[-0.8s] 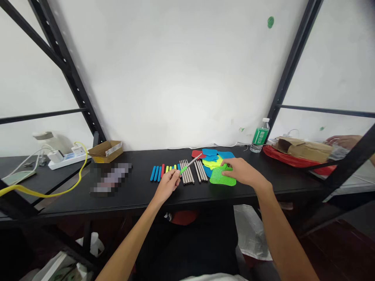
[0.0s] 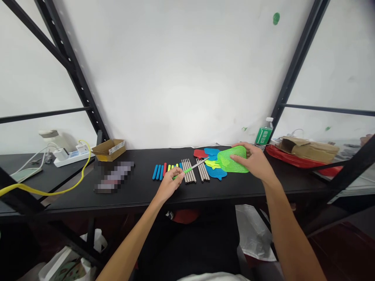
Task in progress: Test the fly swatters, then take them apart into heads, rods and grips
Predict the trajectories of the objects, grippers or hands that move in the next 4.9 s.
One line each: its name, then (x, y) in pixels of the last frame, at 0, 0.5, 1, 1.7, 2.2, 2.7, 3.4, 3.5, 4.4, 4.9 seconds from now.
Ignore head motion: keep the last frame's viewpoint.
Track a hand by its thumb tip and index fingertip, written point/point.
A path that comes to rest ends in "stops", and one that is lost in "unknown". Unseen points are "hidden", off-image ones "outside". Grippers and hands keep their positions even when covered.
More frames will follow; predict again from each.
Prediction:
green fly swatter head: (233, 159) (232, 159) (231, 158) (229, 160) (224, 164) (189, 148) (184, 152) stops
metal rod with green grip: (191, 168) (193, 170) (193, 171) (192, 173) (192, 174) (165, 153) (162, 157) (159, 158) stops
blue grip: (155, 172) (155, 172) (155, 172) (155, 172) (155, 172) (155, 172) (155, 172) (155, 172) (157, 167) (191, 167)
metal rod: (206, 170) (206, 170) (206, 170) (206, 170) (206, 170) (206, 170) (206, 170) (206, 170) (206, 169) (219, 157)
left hand: (185, 173)/(183, 176) (186, 175)/(184, 174) (186, 176)/(185, 174) (187, 176)/(185, 176) (187, 178)/(184, 178) (161, 154)/(160, 157) (153, 161)/(151, 163) (155, 167)/(151, 170) (154, 172)/(152, 173) (184, 173)/(183, 173)

